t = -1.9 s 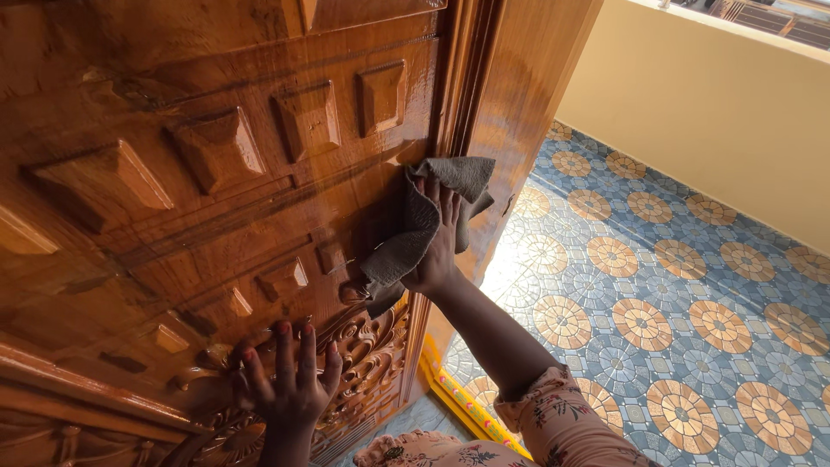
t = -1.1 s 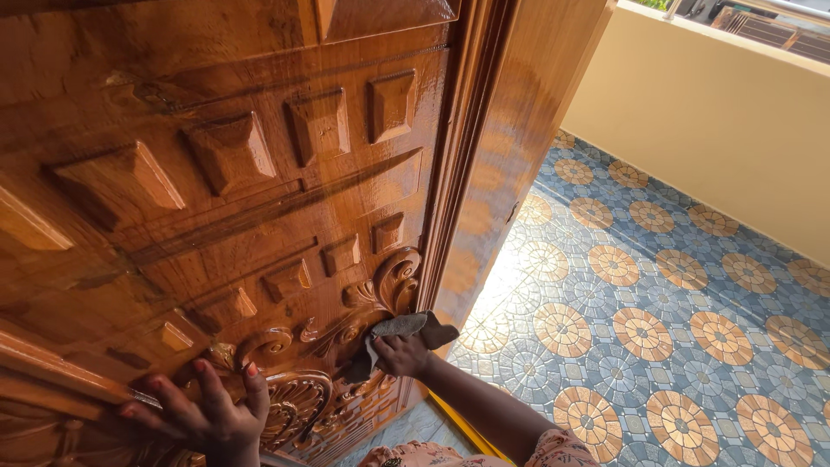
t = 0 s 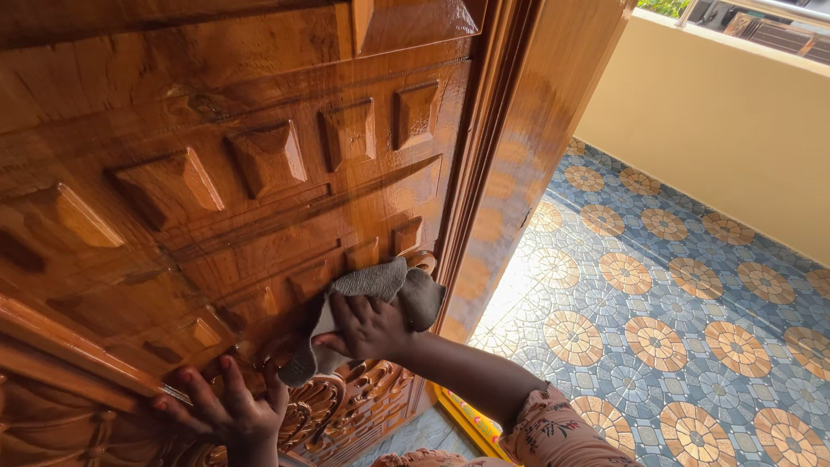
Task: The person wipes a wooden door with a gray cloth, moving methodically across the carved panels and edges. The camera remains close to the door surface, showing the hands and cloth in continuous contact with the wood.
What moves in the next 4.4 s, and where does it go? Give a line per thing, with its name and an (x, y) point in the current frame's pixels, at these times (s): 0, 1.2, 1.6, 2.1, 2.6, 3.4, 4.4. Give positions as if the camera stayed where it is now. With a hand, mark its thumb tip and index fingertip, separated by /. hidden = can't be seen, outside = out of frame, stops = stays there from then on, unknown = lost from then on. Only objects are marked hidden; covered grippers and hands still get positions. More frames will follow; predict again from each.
gray cloth: (366, 304) (354, 261) (359, 337) (352, 329) (278, 278) (298, 384) (256, 381)
left hand: (274, 369)/(226, 357) (279, 370)/(230, 356) (274, 366)/(228, 353) (254, 375)/(230, 351) (232, 397)/(235, 376) (207, 444)/(193, 418) (216, 445)/(207, 417)
right hand: (313, 344)/(336, 289) (289, 313)/(303, 250) (319, 368)/(318, 341) (322, 379)/(303, 345) (220, 327)/(198, 277) (258, 417)/(257, 384) (208, 423)/(185, 398)

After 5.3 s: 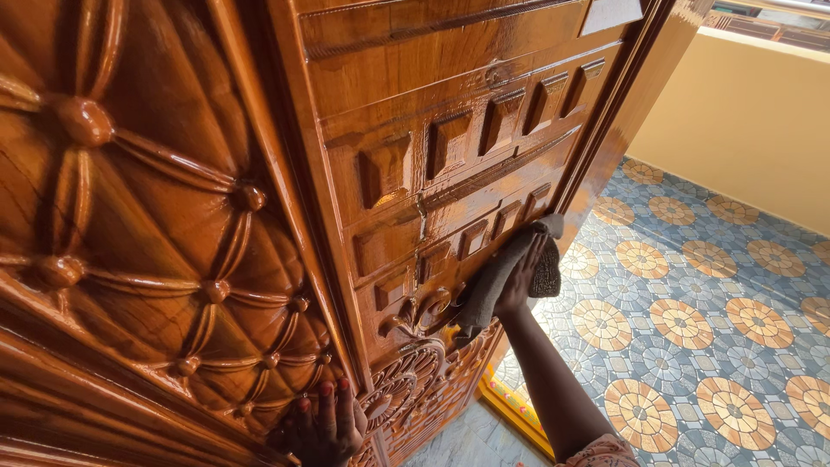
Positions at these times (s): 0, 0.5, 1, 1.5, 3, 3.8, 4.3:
gray cloth: (515, 270) (472, 305) (405, 363) (486, 316) (501, 323) (522, 246) (506, 324)
left hand: (353, 397)/(342, 378) (352, 399)/(342, 376) (346, 398)/(341, 378) (360, 392)/(343, 374) (429, 319)/(415, 305) (433, 324)/(419, 309) (435, 320)/(423, 305)
right hand: (490, 267)/(524, 242) (443, 304)/(472, 278) (377, 378)/(378, 350) (459, 318)/(468, 295) (478, 336)/(486, 293) (503, 259)/(525, 215) (483, 326)/(494, 295)

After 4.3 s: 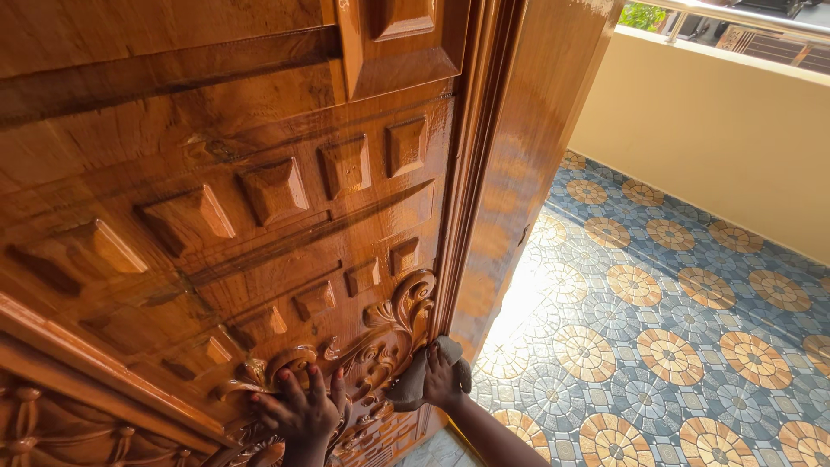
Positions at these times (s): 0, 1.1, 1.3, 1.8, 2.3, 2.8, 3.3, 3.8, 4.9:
gray cloth: (433, 371) (432, 342) (434, 365) (435, 301) (429, 287) (430, 361) (440, 286) (436, 319) (436, 292)
right hand: (409, 372)/(419, 339) (409, 342)/(428, 309) (408, 368)/(420, 330) (408, 327)/(439, 268) (396, 321)/(424, 258) (401, 370)/(406, 332) (402, 322)/(431, 260) (407, 325)/(435, 289) (396, 304)/(432, 258)

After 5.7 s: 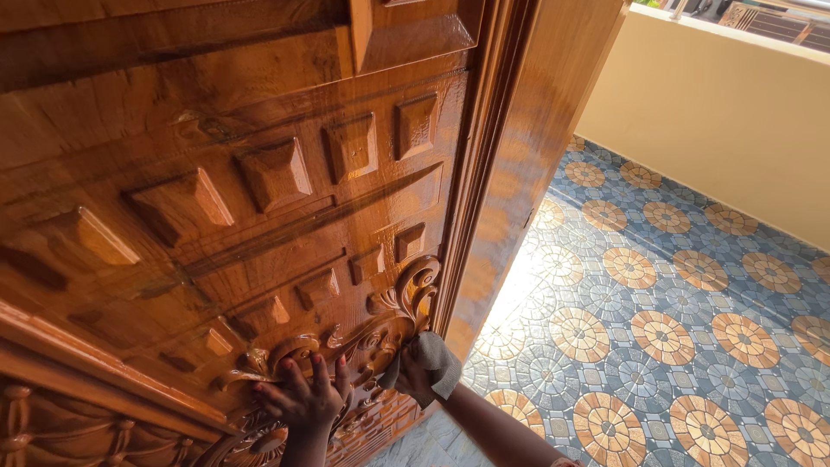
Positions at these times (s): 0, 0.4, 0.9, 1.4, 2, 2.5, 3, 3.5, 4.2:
gray cloth: (424, 365) (431, 315) (451, 251) (441, 335) (450, 297) (427, 289) (424, 340) (435, 334) (446, 273)
right hand: (396, 370)/(404, 345) (394, 333)/(402, 303) (413, 261)/(445, 210) (408, 339)/(438, 306) (417, 304)/(450, 270) (380, 308)/(407, 266) (390, 359)/(402, 332) (405, 353)/(404, 337) (415, 290)/(440, 249)

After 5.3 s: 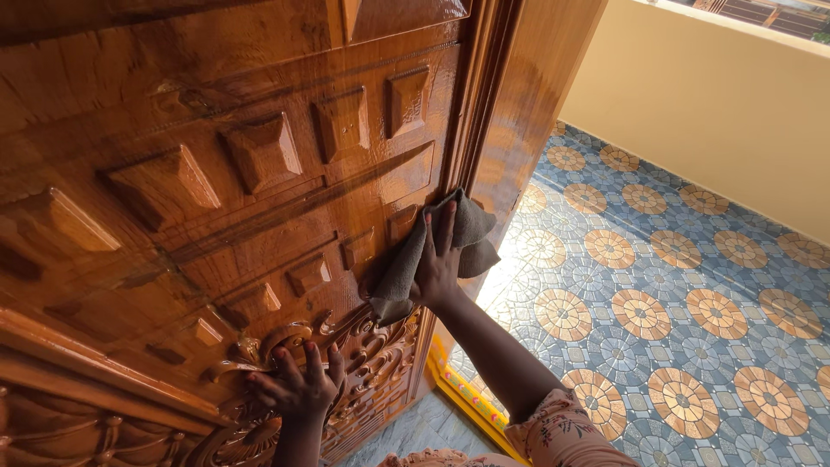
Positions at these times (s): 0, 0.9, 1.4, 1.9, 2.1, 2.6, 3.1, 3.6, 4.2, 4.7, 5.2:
gray cloth: (432, 252) (416, 321) (418, 298) (444, 232) (441, 254) (436, 328) (438, 275) (426, 252) (403, 327) (434, 247) (441, 265)
right hand: (402, 277)/(429, 219) (385, 341)/(389, 311) (382, 317)/(383, 291) (411, 254)/(435, 189) (414, 273)/(435, 221) (403, 328)/(415, 295) (402, 295)/(432, 241) (387, 278)/(427, 210) (388, 339)/(384, 313) (396, 268)/(414, 220) (414, 290)/(430, 240)

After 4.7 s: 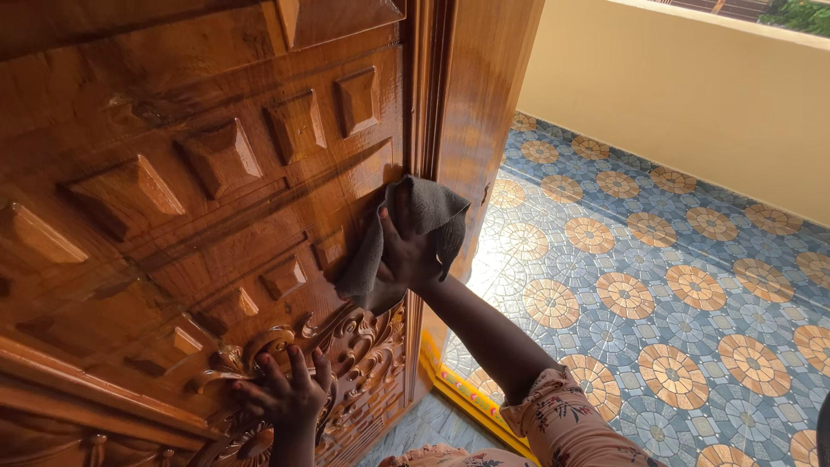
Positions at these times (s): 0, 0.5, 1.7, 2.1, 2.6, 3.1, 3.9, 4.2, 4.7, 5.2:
gray cloth: (405, 233) (415, 253) (409, 205) (404, 277) (406, 318) (390, 229) (377, 339) (380, 339) (402, 219) (429, 251)
right hand: (370, 258)/(382, 209) (392, 280)/(402, 230) (374, 230)/(400, 166) (375, 290)/(394, 251) (380, 335)/(389, 300) (349, 248)/(388, 192) (349, 355)/(350, 327) (356, 357)/(352, 332) (365, 249)/(384, 192) (408, 265)/(422, 223)

